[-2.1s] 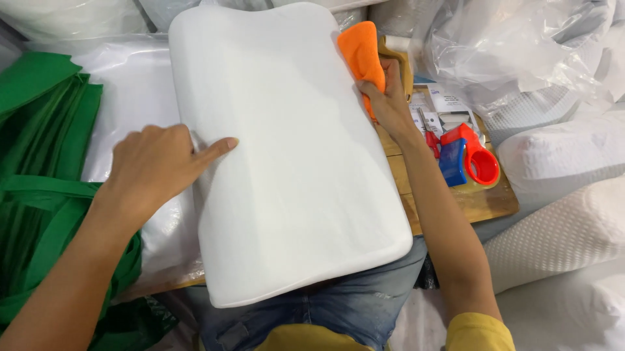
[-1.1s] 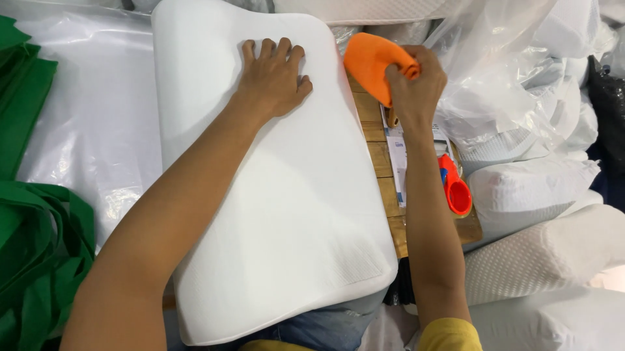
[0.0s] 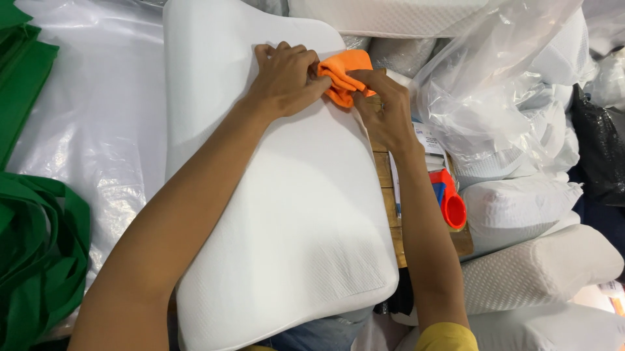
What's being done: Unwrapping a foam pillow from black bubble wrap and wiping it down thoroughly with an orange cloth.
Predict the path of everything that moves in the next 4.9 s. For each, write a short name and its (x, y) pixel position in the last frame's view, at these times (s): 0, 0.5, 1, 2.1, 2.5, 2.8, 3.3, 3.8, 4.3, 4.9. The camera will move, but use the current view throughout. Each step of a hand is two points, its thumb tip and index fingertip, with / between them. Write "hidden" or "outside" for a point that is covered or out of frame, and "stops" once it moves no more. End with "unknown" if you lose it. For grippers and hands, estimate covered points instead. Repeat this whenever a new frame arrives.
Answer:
white foam pillow: (275, 175) (274, 175) (273, 171) (268, 168) (276, 172) (265, 172) (264, 169) (280, 177) (278, 174) (268, 179)
orange cloth: (346, 76) (348, 78) (346, 71) (388, 266) (461, 159) (363, 107) (396, 271) (318, 111) (335, 279) (419, 350)
left hand: (324, 80)/(307, 82) (320, 77)/(313, 80) (321, 60)/(326, 70) (336, 87)/(340, 65) (298, 65)/(325, 52) (273, 74)/(305, 60) (271, 70)/(305, 60) (256, 20)/outside (261, 33)/(265, 23) (268, 23)/(249, 1)
right hand: (353, 92)/(348, 78) (367, 78)/(357, 72) (357, 91)/(353, 66) (415, 293)/(393, 267) (451, 176)/(469, 157) (352, 126)/(338, 119) (394, 295)/(378, 288) (317, 133)/(297, 111) (344, 316)/(318, 303) (424, 338)/(421, 339)

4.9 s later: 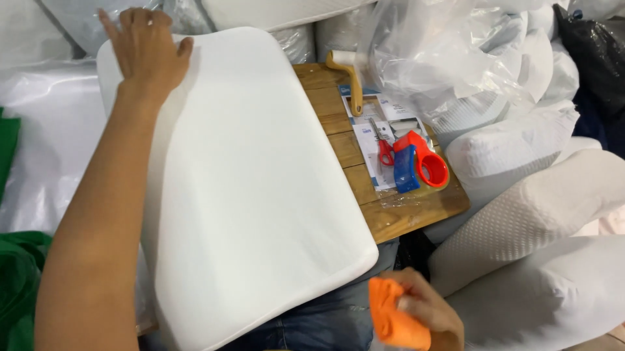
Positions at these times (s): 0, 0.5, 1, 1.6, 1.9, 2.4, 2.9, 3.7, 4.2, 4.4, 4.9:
white foam pillow: (239, 185) (237, 180) (197, 165) (187, 175) (177, 174) (172, 184) (181, 178) (193, 177) (176, 179) (175, 173) (173, 174)
orange cloth: (396, 314) (354, 326) (389, 186) (357, 125) (272, 40) (195, 85) (298, 72) (262, 118) (323, 91) (189, 164) (366, 140)
left hand: (190, 41)/(167, 27) (133, 22)/(104, 27) (18, 173)/outside (185, 88)/(151, 84) (211, 66)/(186, 71) (195, 79)/(185, 85) (180, 63)/(179, 93) (211, 76)/(188, 77) (214, 73)/(190, 76) stops
right hand: (395, 300)/(401, 303) (346, 312)/(339, 256) (373, 147)/(357, 120) (365, 103)/(364, 73) (287, 55)/outside (211, 90)/(189, 72) (295, 83)/(286, 71) (283, 135)/(256, 116) (333, 100)/(314, 85) (207, 177)/(187, 165) (378, 139)/(359, 121)

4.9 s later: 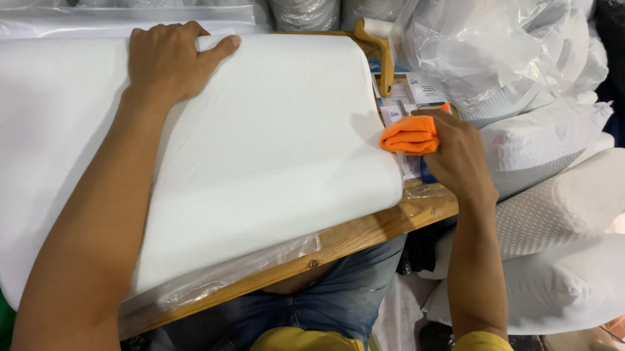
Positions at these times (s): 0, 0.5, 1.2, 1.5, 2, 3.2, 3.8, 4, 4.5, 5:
white foam pillow: (186, 156) (197, 151) (193, 143) (197, 150) (214, 147) (202, 157) (204, 174) (211, 200) (267, 160) (264, 186)
orange cloth: (410, 135) (294, 213) (380, 25) (361, 76) (440, 188) (398, 253) (351, 249) (394, 215) (405, 106) (311, 31)
left hand: (236, 40)/(203, 43) (234, 45)/(208, 43) (336, 50)/(330, 40) (322, 69)/(326, 42) (337, 39)/(326, 42) (197, 15)/(153, 24) (146, 30)/(121, 15) (122, 46)/(121, 69) (172, 211)/(149, 243) (170, 48)/(207, 30)
right hand: (424, 135)/(404, 113) (306, 237)/(284, 231) (386, 64)/(386, 52) (382, 105)/(377, 92) (447, 186)/(440, 193) (408, 250)/(402, 222) (359, 238)/(359, 225) (402, 209)/(403, 203) (390, 130)/(388, 129) (353, 41)/(331, 16)

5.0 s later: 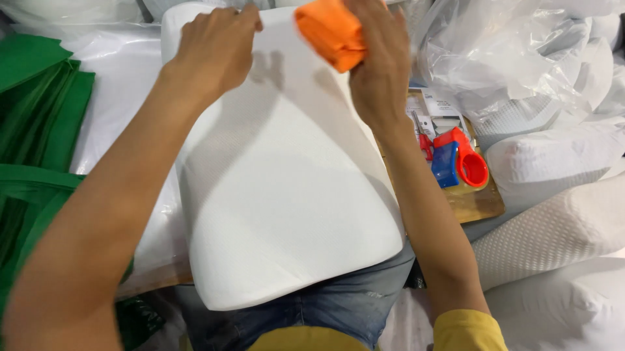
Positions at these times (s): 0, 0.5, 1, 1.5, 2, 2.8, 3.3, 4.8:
white foam pillow: (283, 161) (277, 160) (283, 162) (285, 139) (299, 145) (292, 143) (235, 154) outside
orange cloth: (331, 32) (310, 195) (397, 28) (365, 157) (376, 52) (402, 224) (424, 259) (455, 116)
left hand: (221, 45)/(250, 34) (263, 43)/(282, 41) (301, 41)/(304, 22) (310, 44)/(313, 21) (321, 46)/(321, 26) (319, 46)/(318, 26) (181, 7)/(160, 16) outside
right hand: (365, 42)/(347, 20) (345, 210)/(304, 216) (393, 52)/(387, 22) (389, 173)/(364, 150) (394, 71)/(391, 55) (431, 228)/(416, 226) (431, 233)/(407, 230) (430, 102)/(473, 77)

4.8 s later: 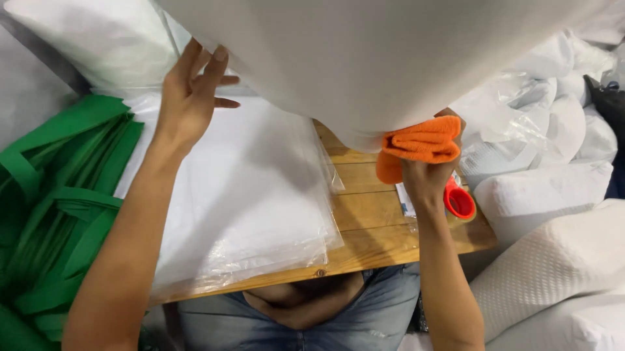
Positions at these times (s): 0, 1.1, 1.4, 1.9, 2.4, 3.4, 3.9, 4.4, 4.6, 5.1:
white foam pillow: (371, 49) (219, 178) (273, 166) (266, 167) (269, 168) (260, 169) (262, 169) stops
orange cloth: (418, 146) (325, 270) (307, 255) (390, 154) (308, 180) (403, 166) (312, 206) (422, 162) (326, 184) (439, 113)
left hand: (219, 52)/(217, 26) (64, 69)/(84, 76) (191, 126)/(170, 113) (214, 127)/(204, 99) (265, 144)/(259, 122) (266, 147)/(260, 125) stops
right hand: (398, 136)/(428, 118) (337, 244)/(341, 261) (317, 228)/(318, 246) (385, 163)/(387, 142) (315, 201)/(293, 192) (400, 180)/(395, 172) (324, 217)/(303, 221) (418, 172)/(414, 162) (359, 195)/(317, 188) (445, 112)/(433, 106)

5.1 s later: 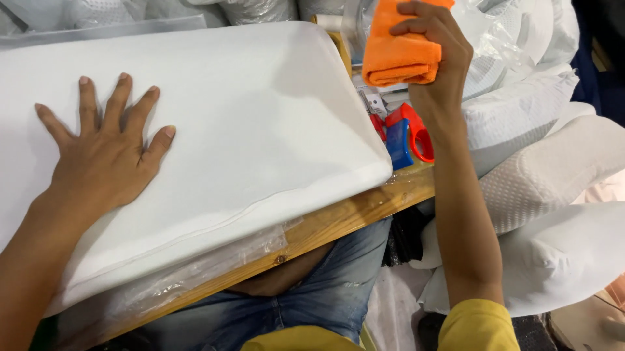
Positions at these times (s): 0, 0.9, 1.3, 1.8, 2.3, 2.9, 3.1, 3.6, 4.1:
white foam pillow: (181, 156) (184, 150) (188, 155) (176, 158) (162, 163) (172, 158) (179, 151) (195, 138) (204, 137)
orange cloth: (403, 41) (283, 149) (299, 47) (321, 42) (214, 80) (346, 104) (406, 193) (315, 203) (222, 261)
right hand: (411, 38)/(395, 31) (315, 148)/(271, 158) (333, 70)/(314, 17) (349, 51)/(321, 25) (245, 103)/(199, 83) (382, 123)/(385, 124) (411, 192)/(400, 187) (329, 217)/(308, 219) (228, 279)/(219, 275)

